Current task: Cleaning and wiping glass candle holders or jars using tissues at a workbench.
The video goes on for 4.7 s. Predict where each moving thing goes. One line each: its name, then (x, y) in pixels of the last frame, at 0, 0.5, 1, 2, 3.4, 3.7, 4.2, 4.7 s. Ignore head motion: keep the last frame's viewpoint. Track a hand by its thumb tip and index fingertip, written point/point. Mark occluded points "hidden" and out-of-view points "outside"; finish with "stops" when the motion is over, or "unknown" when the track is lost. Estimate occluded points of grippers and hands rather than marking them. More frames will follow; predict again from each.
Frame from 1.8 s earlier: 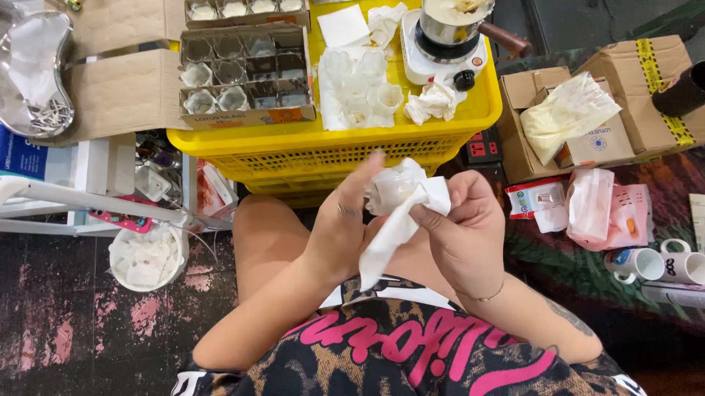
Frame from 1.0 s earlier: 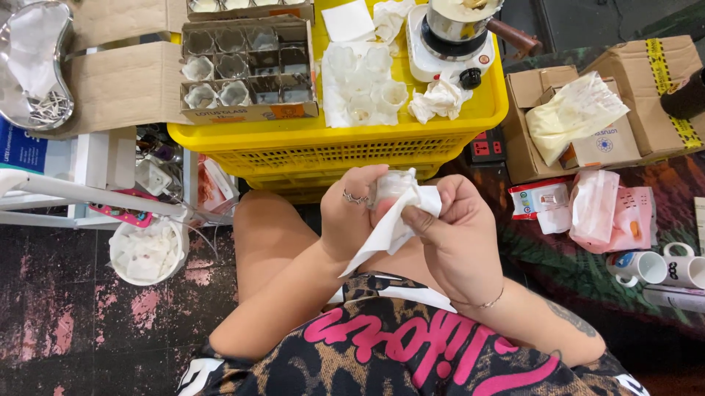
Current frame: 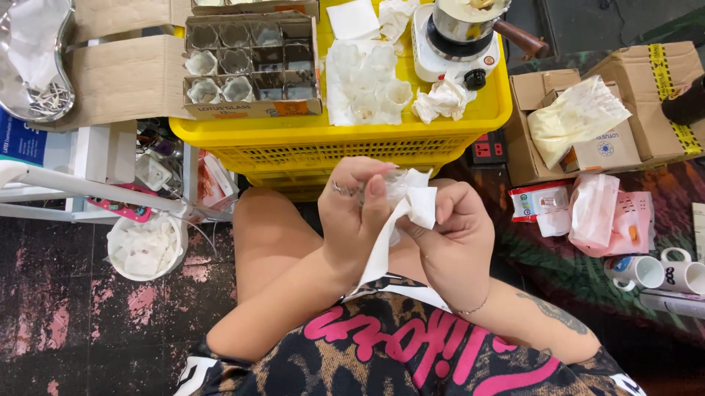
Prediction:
white tissue: (405, 209) (402, 215) (416, 191) (418, 202) (428, 167) (427, 168) (403, 179) (409, 186)
scalloped glass candle holder: (391, 187) (387, 191) (385, 179) (371, 180) (383, 170) (380, 166) (374, 180) (381, 187)
left hand: (380, 179)/(382, 171) (404, 203)/(383, 193) (379, 163)/(380, 161) (352, 174)/(351, 162) (350, 182)/(371, 148) (364, 183)/(365, 153) (379, 188)/(372, 164) (400, 212)/(376, 183)
right hand: (404, 220)/(439, 216) (413, 211)/(432, 200) (408, 211)/(446, 215) (430, 183)/(422, 161) (447, 165)/(452, 150) (443, 183)/(457, 175) (400, 209)/(429, 204) (409, 207)/(440, 193)

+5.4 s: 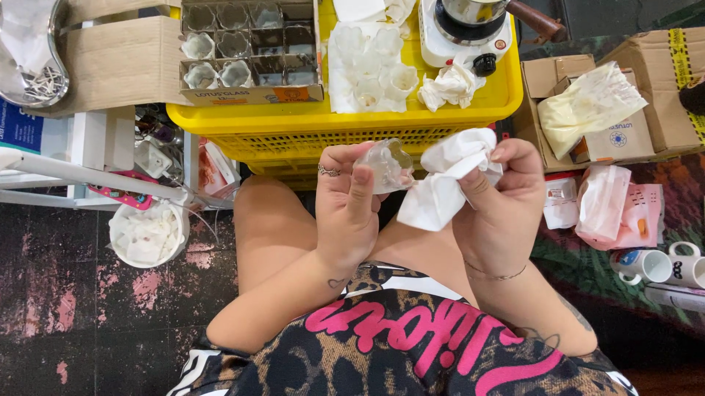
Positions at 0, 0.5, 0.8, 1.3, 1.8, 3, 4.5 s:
white tissue: (449, 174) (423, 174) (423, 172) (412, 172) (430, 178) (424, 172) (437, 190)
scalloped glass candle holder: (386, 167) (387, 169) (389, 171) (383, 167) (394, 171) (385, 168) (403, 183)
left hand: (362, 169)/(364, 152) (397, 185)/(378, 162) (403, 193)/(380, 167) (385, 182)/(371, 157) (402, 192)/(384, 167) (398, 186)/(383, 151) (408, 204)/(400, 201)
right hand: (468, 169)/(494, 156) (421, 194)/(449, 173) (419, 193)/(442, 175) (409, 205)/(424, 181) (420, 197)/(465, 194) (418, 191)/(454, 180) (429, 199)/(461, 183)

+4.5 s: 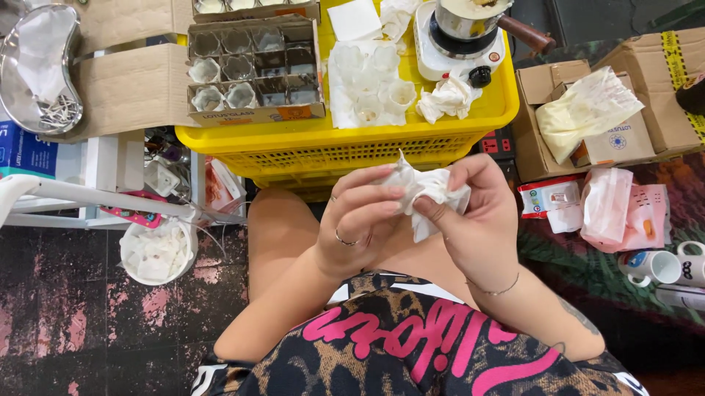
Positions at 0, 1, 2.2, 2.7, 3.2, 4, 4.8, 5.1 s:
white tissue: (430, 192) (423, 198) (424, 195) (431, 201) (462, 169) (446, 167) (399, 176) (411, 187)
scalloped glass candle holder: (394, 187) (365, 189) (368, 182) (369, 185) (344, 171) (337, 173) (337, 160) (267, 122)
left hand: (401, 208)/(391, 205) (404, 213)/(379, 162) (403, 204)/(389, 173) (391, 211)/(404, 192) (329, 182)/(359, 141) (339, 186)/(357, 144) (368, 191)/(347, 149) (296, 146)/(265, 111)
right hand: (422, 202)/(452, 185) (418, 209)/(452, 194) (417, 199)/(450, 190) (430, 187)/(450, 175) (488, 153)/(504, 125) (470, 158)/(481, 148) (412, 168)/(419, 149) (423, 175)/(425, 152)

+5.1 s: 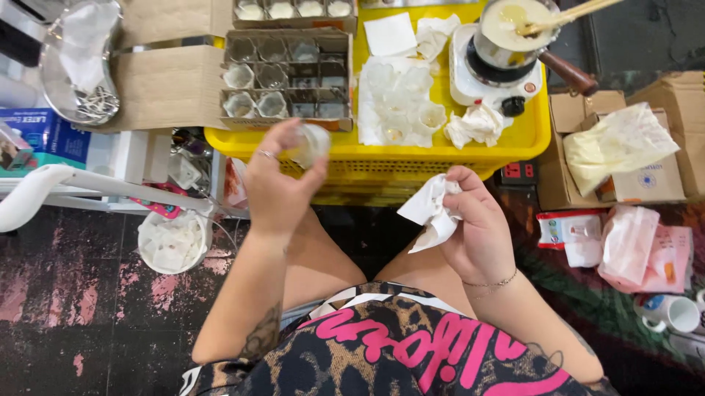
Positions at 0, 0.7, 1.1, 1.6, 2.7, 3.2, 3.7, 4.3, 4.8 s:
white tissue: (433, 209) (434, 205) (438, 203) (451, 195) (422, 195) (440, 162) (449, 157) (433, 184) (488, 166)
scalloped glass candle holder: (307, 145) (297, 76) (299, 70) (302, 59) stops
scalloped glass candle holder: (394, 129) (394, 129) (394, 129) (394, 129) (430, 164) (442, 181) (424, 165) (425, 194) (453, 196)
left hand: (323, 158)/(297, 122) (312, 94)/(284, 73) (333, 93)/(308, 63) (397, 151)/(364, 98) (431, 191)/(425, 131) (444, 205)/(438, 155) (434, 191)/(421, 144) (426, 199)/(418, 148) (423, 192)/(448, 174)
right hand: (446, 199)/(450, 177) (448, 196)/(450, 177) (450, 193)/(454, 176) (466, 186)/(472, 168) (467, 137)/(434, 130) (476, 142)/(458, 141) (489, 144)/(484, 130) (477, 153)/(458, 148) (562, 153)/(549, 131)

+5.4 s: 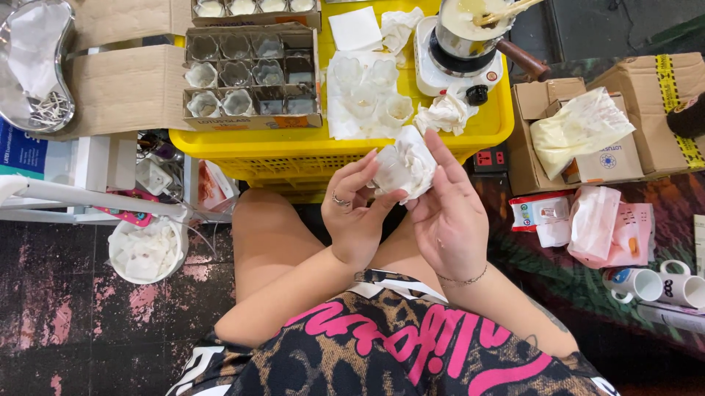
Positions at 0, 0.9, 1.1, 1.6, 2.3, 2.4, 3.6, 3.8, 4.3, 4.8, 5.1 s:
white tissue: (411, 162) (424, 180) (434, 163) (462, 157) (429, 184) (439, 190) (411, 202) (410, 208) (415, 210) (422, 211) (416, 208)
scalloped glass candle holder: (389, 174) (404, 182) (413, 185) (400, 171) (403, 191) (403, 189) (384, 190) (388, 194) (387, 190) (393, 193) (396, 193)
left hand: (399, 193)/(374, 164) (388, 191)/(378, 144) (405, 204)/(390, 138) (412, 202)/(382, 139) (408, 198)/(401, 183) (410, 199)/(395, 176) (384, 202)/(400, 168) (387, 202)/(404, 170) (394, 206)/(393, 167) (408, 209)/(398, 168) (406, 204)/(403, 170)
right hand: (444, 170)/(430, 134) (444, 170)/(446, 170) (468, 162)/(462, 148) (487, 165)/(493, 141) (418, 187)/(430, 174) (422, 190)/(438, 183) (403, 219)/(412, 185) (406, 212)/(405, 202) (411, 211)/(410, 200) (413, 207)/(409, 205) (411, 205)/(414, 197)

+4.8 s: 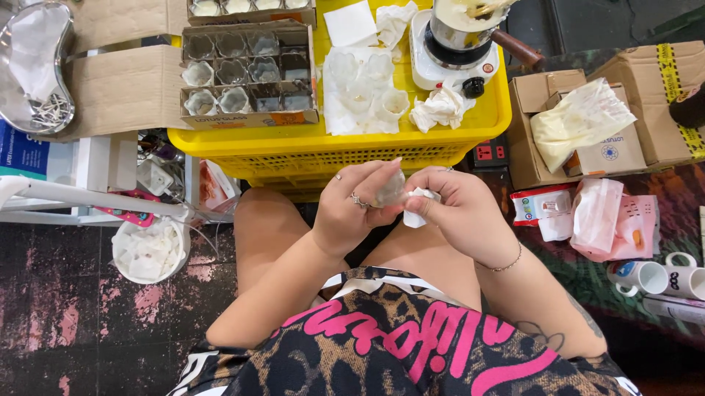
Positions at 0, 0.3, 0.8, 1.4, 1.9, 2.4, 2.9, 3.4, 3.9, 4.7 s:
white tissue: (418, 206) (411, 202) (406, 198) (405, 204) (406, 203) (419, 173) (403, 195) (415, 200) (423, 195) (405, 192)
scalloped glass candle holder: (388, 188) (391, 188) (392, 178) (380, 180) (382, 183) (376, 166) (374, 175) (390, 181) (389, 184) (375, 177)
left hand: (403, 204)/(391, 163) (401, 199)/(396, 165) (370, 166)/(398, 166) (386, 182)/(374, 156) (391, 196)/(376, 162) (367, 185)/(360, 151) (374, 191)/(366, 159) (392, 204)/(383, 173) (393, 208)/(381, 175) (384, 200)/(372, 158)
right hand: (408, 202)/(404, 200) (405, 199)/(408, 192) (413, 198)/(407, 192) (398, 190)/(392, 198) (411, 182)/(405, 195) (434, 159)/(426, 155) (401, 179)/(399, 158) (418, 172)/(432, 166) (424, 171)/(430, 167) (421, 192)/(418, 165)

